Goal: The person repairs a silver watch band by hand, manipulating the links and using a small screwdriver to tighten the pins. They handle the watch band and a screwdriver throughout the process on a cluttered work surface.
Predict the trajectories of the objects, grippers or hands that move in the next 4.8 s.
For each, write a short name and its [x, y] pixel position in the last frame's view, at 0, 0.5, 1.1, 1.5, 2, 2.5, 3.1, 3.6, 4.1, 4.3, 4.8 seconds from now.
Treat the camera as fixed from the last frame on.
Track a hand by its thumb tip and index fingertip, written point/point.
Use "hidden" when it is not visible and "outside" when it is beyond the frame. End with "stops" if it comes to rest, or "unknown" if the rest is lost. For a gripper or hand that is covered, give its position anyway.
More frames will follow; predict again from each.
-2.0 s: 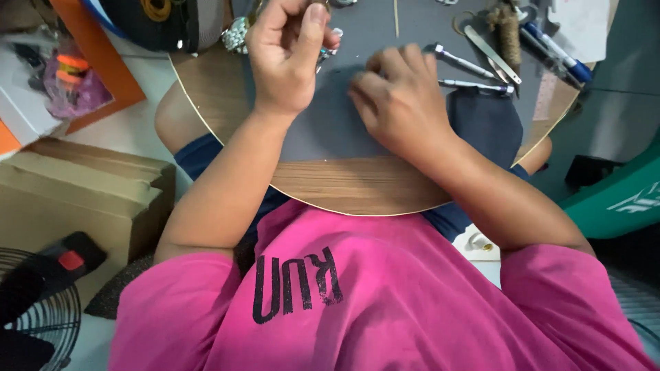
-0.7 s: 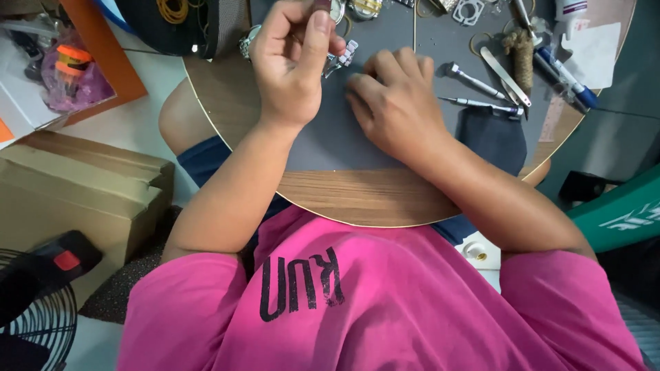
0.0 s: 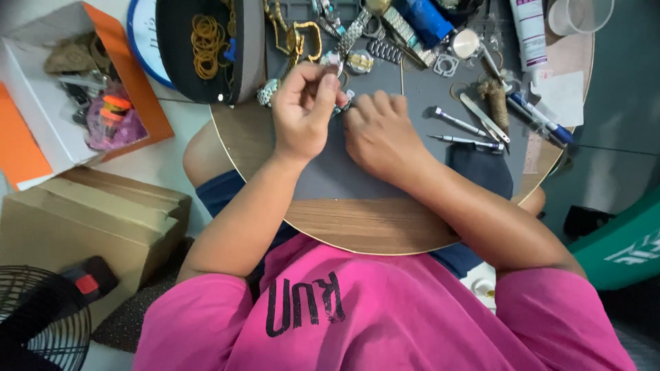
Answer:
silver link watch band: [336, 74] [414, 64] [422, 74] [426, 82] [428, 84] [429, 89] [433, 100] stops
left hand: [331, 81]/[334, 83] [417, 74]/[408, 88] [423, 79]/[418, 83] [426, 86]/[421, 84] [426, 89]/[420, 86] [426, 94]/[423, 91] [431, 105]/[424, 100] [430, 105]/[425, 100] [427, 105]/[423, 103] [425, 105]/[422, 103] [424, 102]/[423, 97]
right hand: [352, 128]/[361, 125] [454, 91]/[449, 101] [461, 81]/[453, 94] [464, 82]/[452, 98] [461, 84]/[448, 96] [447, 91]/[446, 90] [448, 100]/[448, 101] [451, 100]/[450, 103] [447, 101]/[444, 108] [448, 98]/[443, 107] [442, 101]/[445, 104]

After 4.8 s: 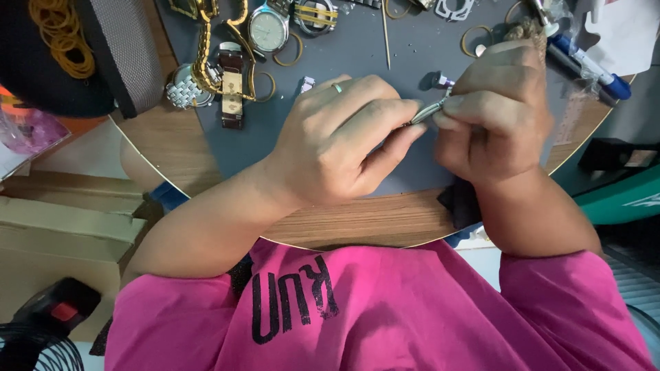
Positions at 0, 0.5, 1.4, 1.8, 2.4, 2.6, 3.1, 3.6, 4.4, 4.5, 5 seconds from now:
silver link watch band: [427, 111] [433, 105] [400, 96] [403, 94] [407, 100] [410, 109] [412, 115] [412, 106] stops
small silver precision screwdriver: hidden hidden hidden hidden [469, 112] [468, 111] [521, 119] [516, 114] [503, 109] [500, 107] [479, 117]
left hand: [416, 121]/[414, 108] [419, 119]/[416, 101] [399, 104]/[381, 118] [397, 101]/[382, 115] [402, 103]/[389, 117] [405, 115]/[394, 123] [411, 114]/[392, 122] [408, 111]/[400, 107] [404, 103]/[401, 103] stops
right hand: [446, 106]/[451, 105] [451, 110]/[462, 77] [415, 85]/[408, 82] [421, 77]/[407, 79] [491, 108]/[493, 102] [472, 113]/[478, 102] [517, 112]/[514, 106] [521, 113]/[516, 113] [475, 108]/[463, 96] [475, 107]/[465, 96] [455, 112]/[448, 104]

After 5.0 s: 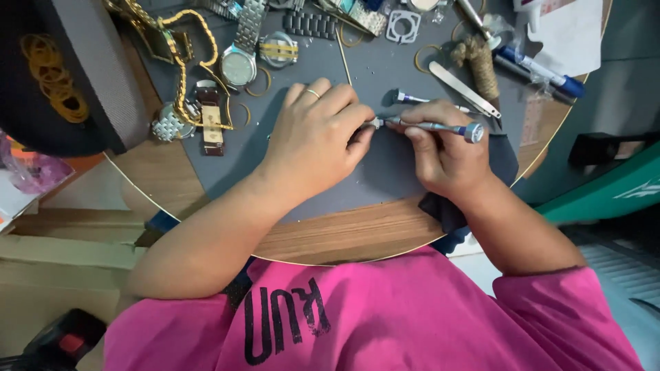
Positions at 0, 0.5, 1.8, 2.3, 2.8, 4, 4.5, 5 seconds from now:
small silver precision screwdriver: [433, 127] [432, 128] [415, 133] [420, 127] [418, 143] hidden hidden hidden
left hand: [368, 123]/[364, 122] [368, 123]/[362, 126] [367, 123]/[354, 130] [368, 130]/[353, 133] [371, 131]/[355, 131] stops
right hand: [412, 124]/[405, 118] [409, 127]/[405, 117] [390, 128]/[396, 118] [390, 118]/[423, 139] [386, 140]/[404, 130] [390, 127]/[435, 133] [390, 115]/[433, 124] [393, 122]/[443, 124]

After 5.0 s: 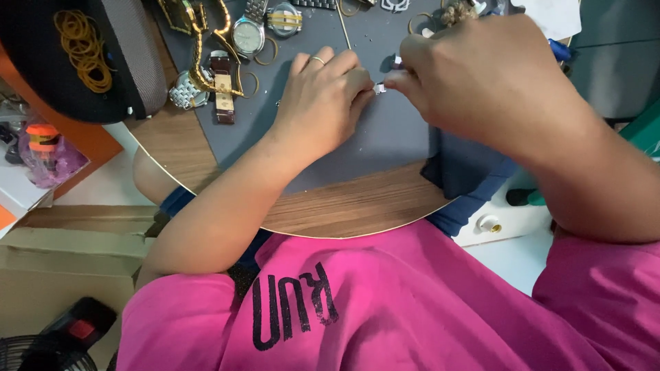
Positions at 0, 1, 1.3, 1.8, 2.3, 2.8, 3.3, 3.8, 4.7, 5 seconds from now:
left hand: [369, 90]/[362, 93] [367, 91]/[361, 95] [369, 91]/[360, 94] [368, 92]/[360, 95] [366, 90]/[355, 94] [364, 91]/[353, 95] [358, 90]/[347, 101] [358, 91]/[350, 96] [346, 98]/[353, 98] [356, 91]/[352, 98]
right hand: [392, 74]/[438, 71] [399, 82]/[433, 77] [396, 78]/[434, 73] [438, 75]/[440, 91] [426, 74]/[427, 89] [403, 84]/[421, 79] [423, 77]/[426, 93] [416, 83]/[412, 90] [401, 80]/[397, 80] [417, 77]/[410, 81]

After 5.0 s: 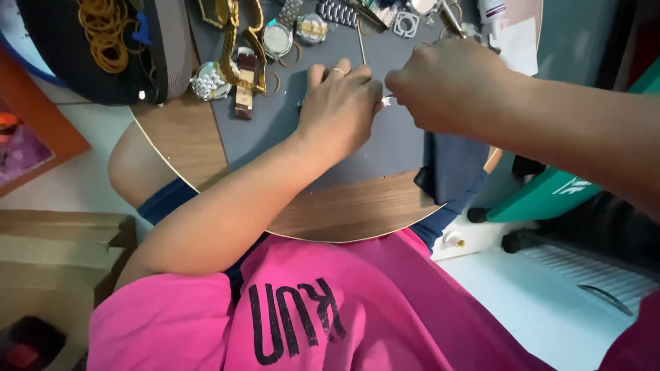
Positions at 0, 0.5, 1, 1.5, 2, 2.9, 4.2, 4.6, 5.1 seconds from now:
silver link watch band: [387, 101] [386, 98] [389, 98] [384, 94] [410, 75] stops
small silver precision screwdriver: hidden [400, 92] [399, 90] [430, 60] [419, 68] [423, 66] [400, 49] [390, 46] [427, 67]
left hand: [369, 100]/[366, 105] [375, 101]/[369, 103] [375, 99]/[370, 104] [387, 99]/[373, 96] [382, 61]/[385, 60] [381, 45]/[389, 38] [370, 27]/[378, 9] [367, 22]/[374, 2] [400, 59]/[406, 71]
right hand: [427, 91]/[418, 95] [423, 92]/[416, 87] [412, 96]/[429, 99] [431, 65]/[444, 64] [417, 73]/[428, 69] [419, 75]/[430, 67] [395, 56]/[401, 58] [393, 55]/[401, 48] [414, 64]/[419, 64]

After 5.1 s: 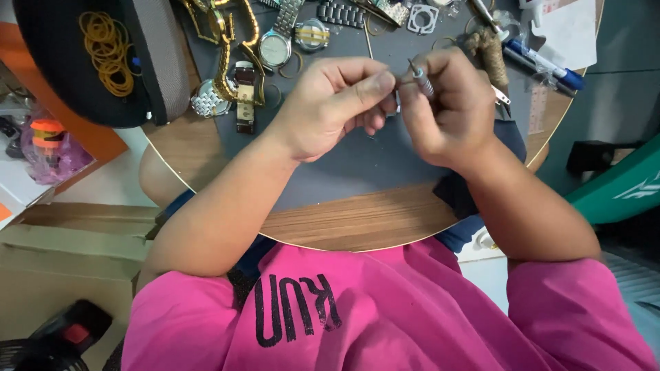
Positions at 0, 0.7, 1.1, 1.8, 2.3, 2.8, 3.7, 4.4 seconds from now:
small silver precision screwdriver: [425, 85] [434, 70] [429, 97] [432, 112] [429, 120] [427, 125] [426, 122] [420, 141]
left hand: [388, 81]/[399, 90] [390, 81]/[392, 92] [376, 71]/[382, 78] [367, 85]/[366, 81] [369, 100]/[365, 92] [375, 113]/[374, 99] [391, 106]/[387, 98] [392, 130]/[385, 122]
right hand: [409, 81]/[416, 81] [403, 83]/[420, 70] [431, 100]/[430, 90] [428, 116]/[426, 96] [423, 121]/[425, 110] [423, 120]/[429, 112] [431, 121]/[432, 112] [421, 145]/[424, 127]

